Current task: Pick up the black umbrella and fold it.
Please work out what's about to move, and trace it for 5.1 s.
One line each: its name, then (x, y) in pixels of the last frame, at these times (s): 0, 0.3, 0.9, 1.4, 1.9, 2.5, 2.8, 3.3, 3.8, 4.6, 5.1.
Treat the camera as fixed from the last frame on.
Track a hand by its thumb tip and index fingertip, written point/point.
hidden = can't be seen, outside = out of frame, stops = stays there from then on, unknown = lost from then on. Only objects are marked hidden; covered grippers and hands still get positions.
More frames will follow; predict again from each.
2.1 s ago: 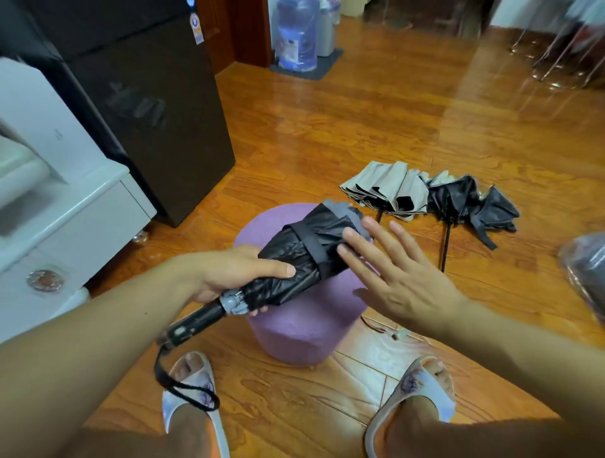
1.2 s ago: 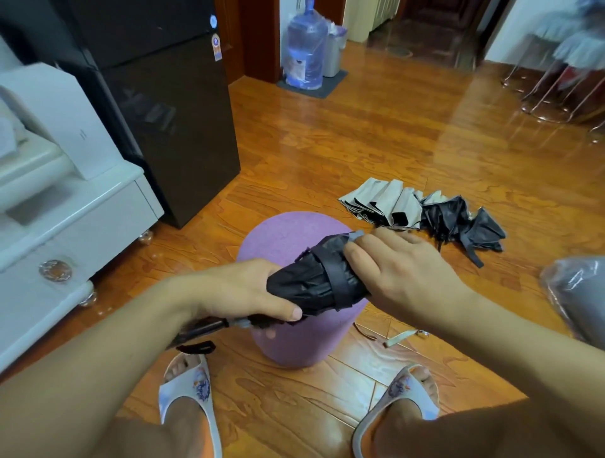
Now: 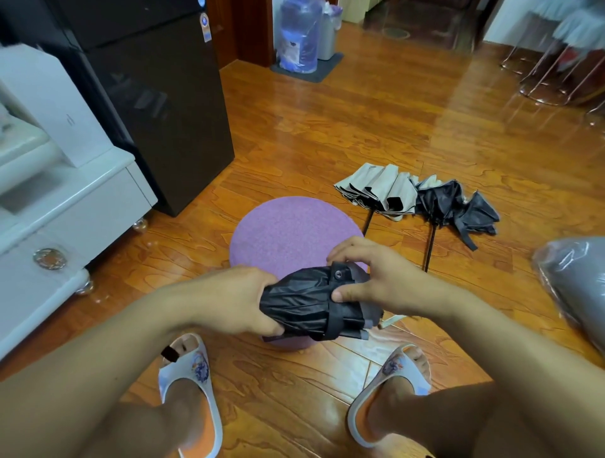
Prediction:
black folding umbrella with grey trim: (291, 302) (294, 311) (314, 300) (313, 289) (310, 299) (306, 306) (308, 313) (313, 327) (312, 322) (268, 243) (307, 235)
left hand: (283, 331)/(268, 309) (288, 340)/(274, 322) (276, 299)/(298, 280) (282, 286)/(299, 261) (313, 289)/(312, 275) (325, 315)/(310, 301) (334, 323)/(296, 318) (342, 318)/(291, 316) (337, 306)/(285, 315) (275, 206)/(314, 242) (331, 246)/(310, 222)
right hand: (331, 296)/(328, 274) (326, 272)/(320, 268) (337, 266)/(354, 280) (343, 261)/(361, 276) (344, 264)/(360, 274) (332, 269)/(345, 272) (336, 283)/(347, 296) (350, 241)/(347, 293) (334, 276)/(346, 286) (368, 217)/(358, 232) (366, 196)/(315, 220)

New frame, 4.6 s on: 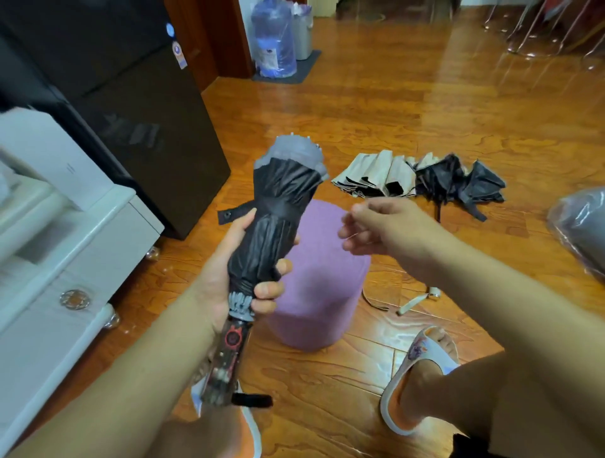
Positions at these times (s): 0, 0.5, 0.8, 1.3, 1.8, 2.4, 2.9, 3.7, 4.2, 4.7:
black folding umbrella with grey trim: (260, 250) (296, 237) (307, 239) (313, 231) (306, 236) (254, 233) (270, 235) (225, 230) (226, 228) (318, 339)
left hand: (261, 215)/(303, 242) (319, 243)/(299, 223) (321, 256)/(298, 196) (324, 255)/(294, 195) (322, 250)/(304, 200) (268, 214)/(268, 207) (286, 218)/(286, 234) (233, 201)/(253, 226) (234, 204)/(251, 226) (317, 364)/(302, 336)
right hand: (352, 209)/(346, 225) (345, 189)/(302, 221) (326, 223)/(302, 228) (335, 222)/(305, 211) (332, 217)/(307, 215) (344, 250)/(322, 229) (329, 252)/(316, 195) (359, 227)/(339, 219) (359, 235)/(353, 221) (386, 179)/(375, 178)

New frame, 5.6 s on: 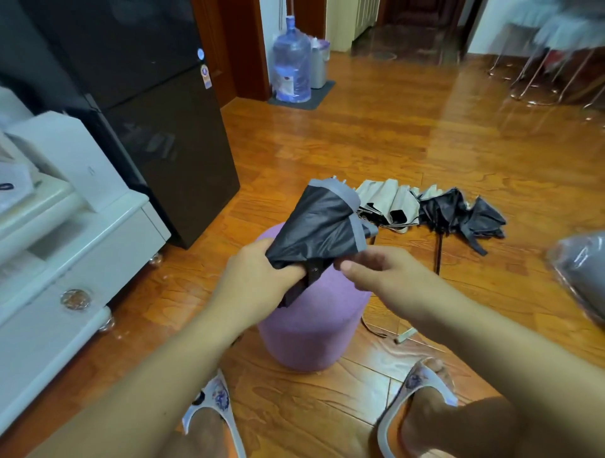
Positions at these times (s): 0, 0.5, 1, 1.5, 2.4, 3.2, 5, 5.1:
black folding umbrella with grey trim: (298, 247) (301, 250) (271, 252) (293, 251) (370, 255) (354, 256) (339, 266) (340, 276)
left hand: (303, 261)/(287, 268) (316, 261)/(301, 265) (280, 229)/(287, 246) (306, 255)/(290, 243) (353, 318)/(328, 296) (345, 270)/(361, 303) (294, 311)/(284, 303) (296, 304)/(277, 295)
right hand: (340, 265)/(335, 270) (314, 265)/(318, 270) (367, 243)/(380, 248) (347, 230)/(343, 239) (380, 209)/(379, 221) (402, 202)/(388, 220) unknown

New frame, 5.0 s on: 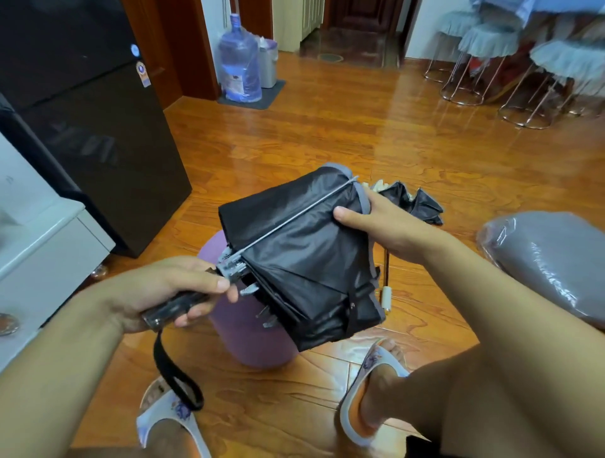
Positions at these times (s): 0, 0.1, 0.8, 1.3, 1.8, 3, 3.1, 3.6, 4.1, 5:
black folding umbrella with grey trim: (284, 260) (284, 268) (269, 259) (265, 249) (252, 246) (273, 225) (277, 220) (273, 230) (277, 242) (240, 234)
left hand: (240, 306)/(232, 301) (240, 299)/(225, 294) (222, 266)/(228, 210) (227, 280)/(230, 235) (230, 257)/(222, 293) (272, 257)/(260, 270) (273, 258)/(256, 270) (284, 267)/(223, 240) (262, 272)/(250, 273) (236, 261)/(230, 274)

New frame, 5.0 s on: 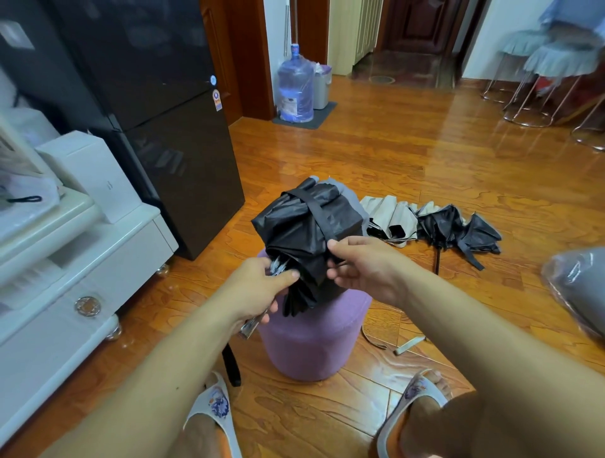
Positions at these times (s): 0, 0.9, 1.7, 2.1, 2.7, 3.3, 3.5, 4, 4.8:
black folding umbrella with grey trim: (301, 246) (279, 240) (311, 253) (290, 243) (291, 253) (322, 261) (331, 253) (327, 249) (309, 269)
left hand: (295, 271)/(288, 282) (252, 256)/(255, 261) (270, 299)/(290, 288) (294, 269)/(285, 271) (277, 279)/(265, 223) (302, 289)/(312, 240) (311, 281)/(319, 231) (309, 279)/(339, 246) (282, 273)/(310, 251)
right hand: (327, 243)/(332, 254) (405, 254)/(417, 256) (375, 265)/(382, 269) (383, 255)/(382, 258) (406, 236)/(401, 237) (367, 237)/(370, 257) (341, 249)/(338, 279) (353, 234)/(363, 260) (388, 215)/(401, 233)

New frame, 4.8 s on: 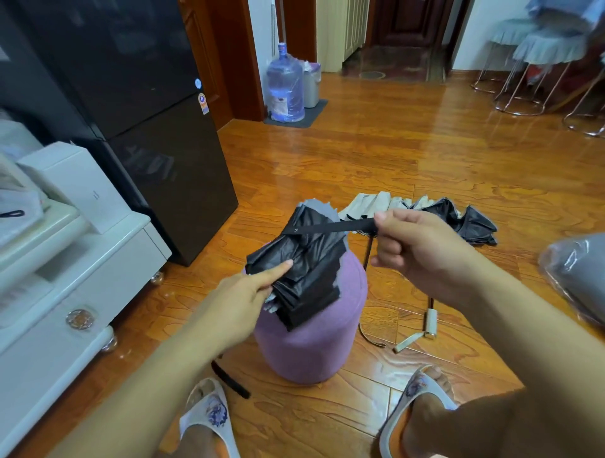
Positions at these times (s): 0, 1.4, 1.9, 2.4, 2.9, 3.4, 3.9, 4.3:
black folding umbrella with grey trim: (295, 274) (317, 257) (311, 256) (312, 250) (316, 245) (309, 242) (310, 251) (321, 244)
left hand: (269, 279)/(296, 255) (304, 296)/(310, 288) (284, 287)/(297, 277) (309, 297)/(291, 277) (309, 290)/(281, 256) (297, 273)/(285, 285) (292, 267)/(295, 289) (292, 269)/(316, 300)
right hand: (372, 215)/(386, 233) (364, 263)/(356, 272) (361, 242)/(366, 250) (349, 241)/(341, 251) (347, 240)/(330, 241) (346, 229)/(339, 244) (352, 234)/(346, 243) (348, 222)/(356, 242)

